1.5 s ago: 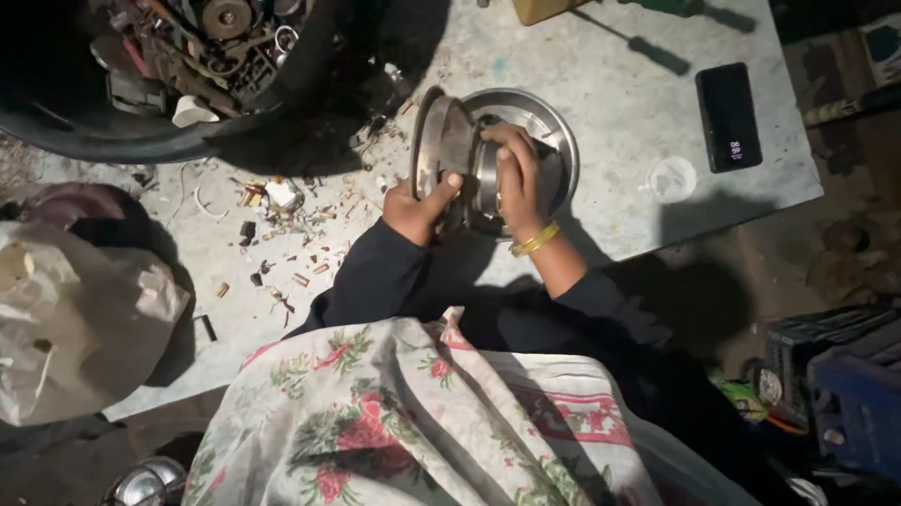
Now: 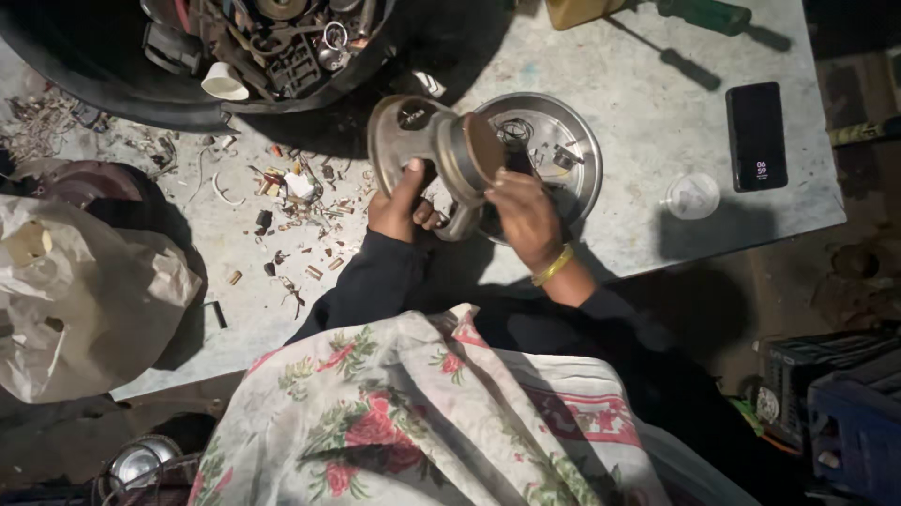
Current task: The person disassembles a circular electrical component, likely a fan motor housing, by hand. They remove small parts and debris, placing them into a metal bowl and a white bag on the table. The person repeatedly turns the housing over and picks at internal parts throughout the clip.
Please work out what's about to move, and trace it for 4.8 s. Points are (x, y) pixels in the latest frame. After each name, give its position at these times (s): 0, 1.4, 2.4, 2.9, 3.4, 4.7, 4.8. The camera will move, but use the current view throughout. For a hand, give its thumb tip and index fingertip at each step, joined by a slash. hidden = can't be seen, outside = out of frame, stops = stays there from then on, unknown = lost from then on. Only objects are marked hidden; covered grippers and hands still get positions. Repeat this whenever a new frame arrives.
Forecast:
round metal speaker frame: (434, 162) (447, 172) (424, 199) (429, 209) (403, 215) (335, 246) (353, 229)
left hand: (413, 164)/(421, 177) (461, 227)/(451, 218) (459, 254)/(439, 236) (490, 271)/(493, 232) (512, 244)/(516, 211) (433, 240)/(436, 217) (407, 257)/(387, 227)
right hand: (498, 201)/(494, 195) (505, 217)/(497, 217) (492, 222)/(477, 217) (532, 242)/(514, 245) (554, 220)/(547, 221) (464, 167)/(457, 142) (463, 165)/(455, 139)

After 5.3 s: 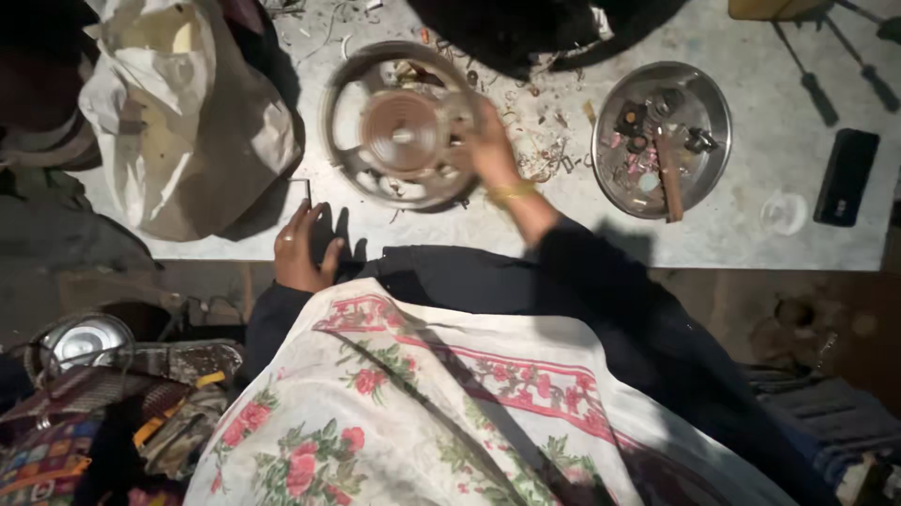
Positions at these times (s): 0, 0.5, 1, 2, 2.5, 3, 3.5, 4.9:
round metal speaker frame: (401, 126) (488, 142) (480, 145) (480, 145) (480, 145) (480, 145) (508, 127) (446, 147)
small grey metal block: hidden hidden hidden hidden (543, 125) (582, 105) (401, 165) (521, 111)
left hand: (339, 244)/(319, 209) (364, 216)/(348, 181) (375, 195)/(360, 150) outside unknown
right hand: (461, 131)/(474, 101) (534, 154)/(545, 124) (602, 143)/(590, 143) (513, 5)/outside (551, 120)/(546, 110) (592, 113)/(584, 88) (567, 103)/(558, 79) (527, 121)/(519, 106)

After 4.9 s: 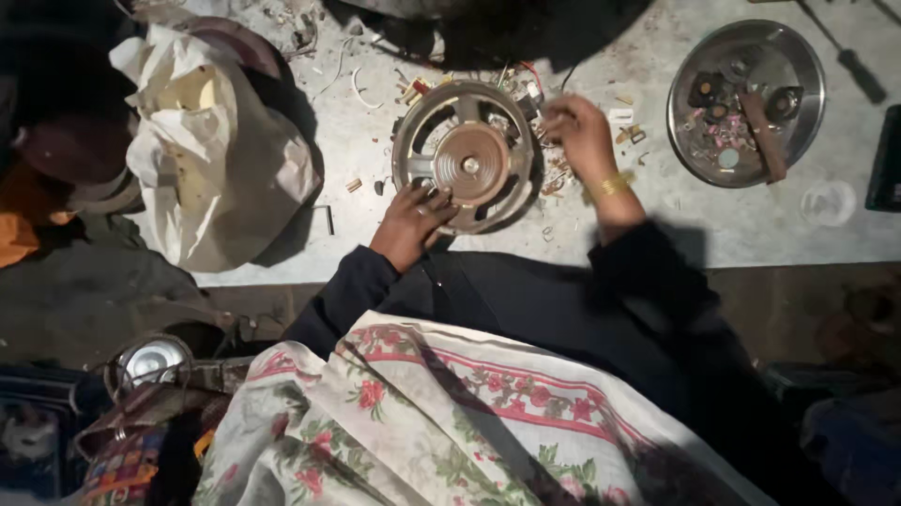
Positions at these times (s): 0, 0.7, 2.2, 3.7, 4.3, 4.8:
round metal speaker frame: (466, 159) (439, 134) (456, 128) (523, 127) (523, 127) (558, 119)
white plastic bag with contents: (214, 152) (214, 152) (214, 152) (265, 121) (265, 127) (192, 190)
small grey metal block: (542, 115) (546, 92) (536, 125) (668, 56) hidden hidden
left hand: (438, 227)/(451, 203) (451, 205)/(449, 187) (476, 187)/(470, 161) (256, 150)/(192, 115) (229, 166)/(186, 141) (94, 223)/(14, 250)
right hand: (549, 124)/(539, 110) (559, 109)/(551, 69) (543, 119)/(540, 98) (642, 58)/(660, 33) (394, 133)/(366, 84) (614, 138)/(615, 129)

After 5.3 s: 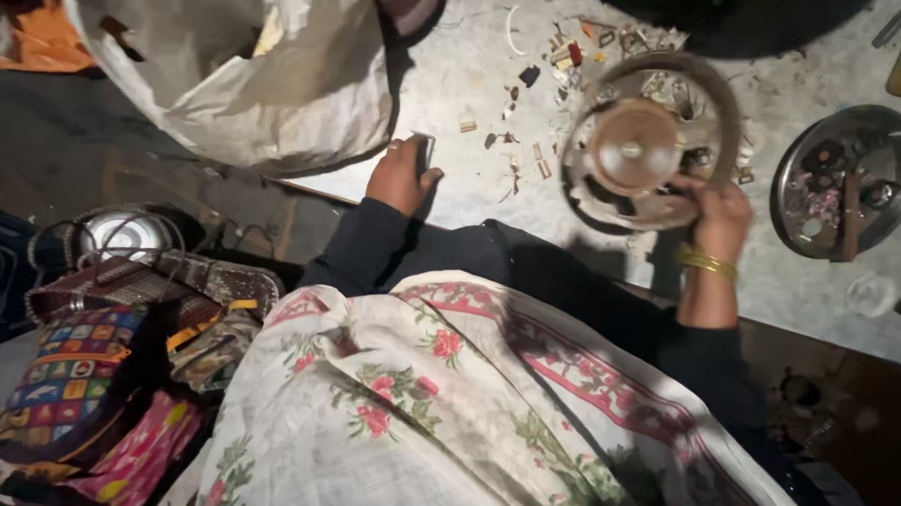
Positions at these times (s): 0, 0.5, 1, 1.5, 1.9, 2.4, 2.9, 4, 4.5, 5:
round metal speaker frame: (648, 143) (724, 169) (600, 114) (560, 131) (496, 125) (519, 131) (474, 114) (493, 132) (567, 122) (572, 123)
white plastic bag with contents: (246, 70) (246, 70) (319, 68) (289, 57) stops
small grey metal block: hidden hidden hidden hidden hidden (631, 102) (513, 140) (570, 126) (545, 166) (547, 172)
black hex key: (429, 150) (495, 115) (493, 96) stops
left hand: (438, 170)/(423, 136) (455, 113)/(444, 70) (396, 156)/(379, 127) (431, 179)/(424, 130) (508, 212)/(519, 140) (494, 213)/(521, 156) (475, 170)/(475, 143) (505, 176)/(504, 155) (537, 171)/(533, 130) (520, 173)/(535, 156)
right hand: (702, 184)/(696, 173) (756, 225)/(752, 216) (651, 148)/(645, 139) (596, 171)/(606, 152) (523, 179)/(543, 140) (625, 110)/(632, 98) (523, 157)/(524, 135) (574, 136)/(575, 122) (558, 166)/(554, 152) (570, 172)/(557, 170)

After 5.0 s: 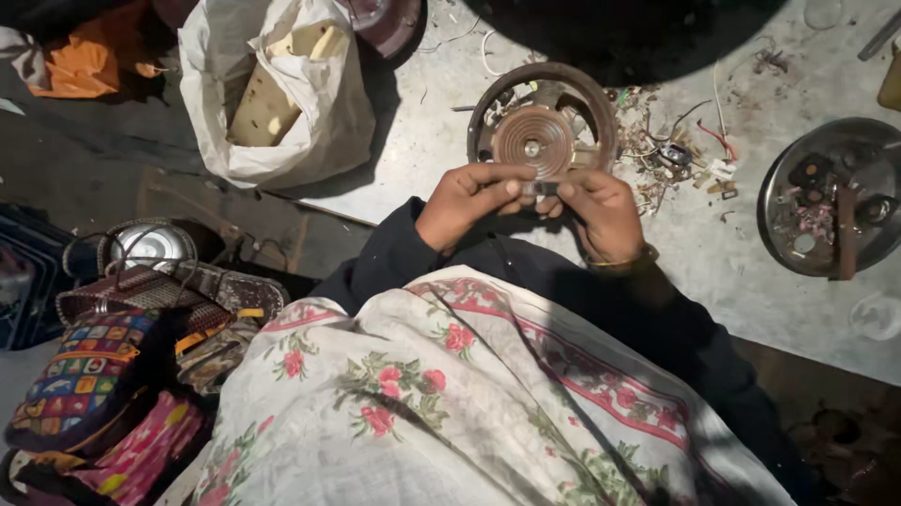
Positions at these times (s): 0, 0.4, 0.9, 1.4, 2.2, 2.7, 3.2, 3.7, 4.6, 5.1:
round metal speaker frame: (541, 138) (541, 138) (541, 138) (541, 138) (541, 138) (541, 138) (519, 137) (493, 134) stops
small grey metal block: (542, 188) (555, 204) (513, 214) (765, 229) hidden hidden hidden hidden hidden hidden
small black component with wires: (673, 155) (673, 155) (673, 155) (673, 155) (657, 158) (609, 198) (656, 181) (617, 157) (581, 135) (561, 152)
left hand: (513, 189)/(529, 173) (531, 212)/(543, 189) (497, 207)/(498, 204) (481, 230)/(489, 210) (492, 227)/(497, 210) (554, 208)/(558, 173) (530, 227)/(540, 173) (506, 169)/(506, 162) (501, 176)/(508, 166) (508, 186)/(514, 176)
right hand: (565, 188)/(553, 186) (587, 207)/(572, 198) (532, 227)/(525, 214) (749, 216)/(766, 209) (649, 166)/(635, 153) (583, 210)/(597, 178) (622, 186)/(633, 158) (581, 164)/(594, 135) (557, 146)/(566, 120) (557, 150)/(561, 143)

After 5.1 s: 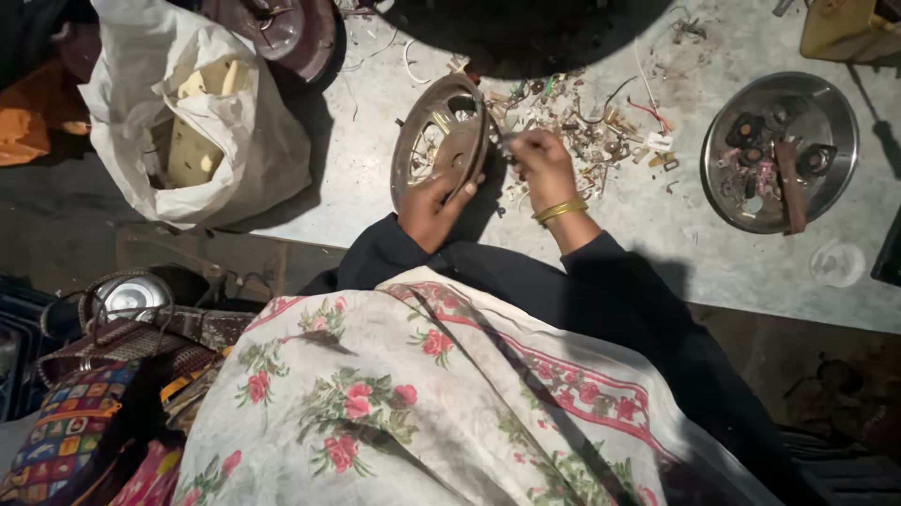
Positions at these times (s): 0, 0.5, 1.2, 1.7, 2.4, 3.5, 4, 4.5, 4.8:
round metal speaker frame: (443, 143) (465, 159) (503, 167) (503, 167) (503, 167) (451, 156) (417, 159) (419, 152) (406, 162)
small black component with wires: (510, 146) (552, 152) (466, 149) (367, 144) (214, 117) hidden hidden hidden hidden
left hand: (471, 187)/(476, 176) (493, 224)/(490, 184) (456, 164)/(451, 139) (370, 158)/(353, 131) (243, 134)/(210, 111) (470, 245)/(468, 189) (433, 197)/(432, 179) (391, 179)/(402, 168) (377, 174)/(395, 175)
right hand: (518, 143)/(521, 136) (562, 162)/(554, 145) (545, 179)/(541, 156) (584, 159)/(577, 147) (599, 159)/(592, 149) (510, 200)/(505, 180) (606, 157)/(600, 145) (595, 153)/(595, 139) (559, 153)/(547, 140)

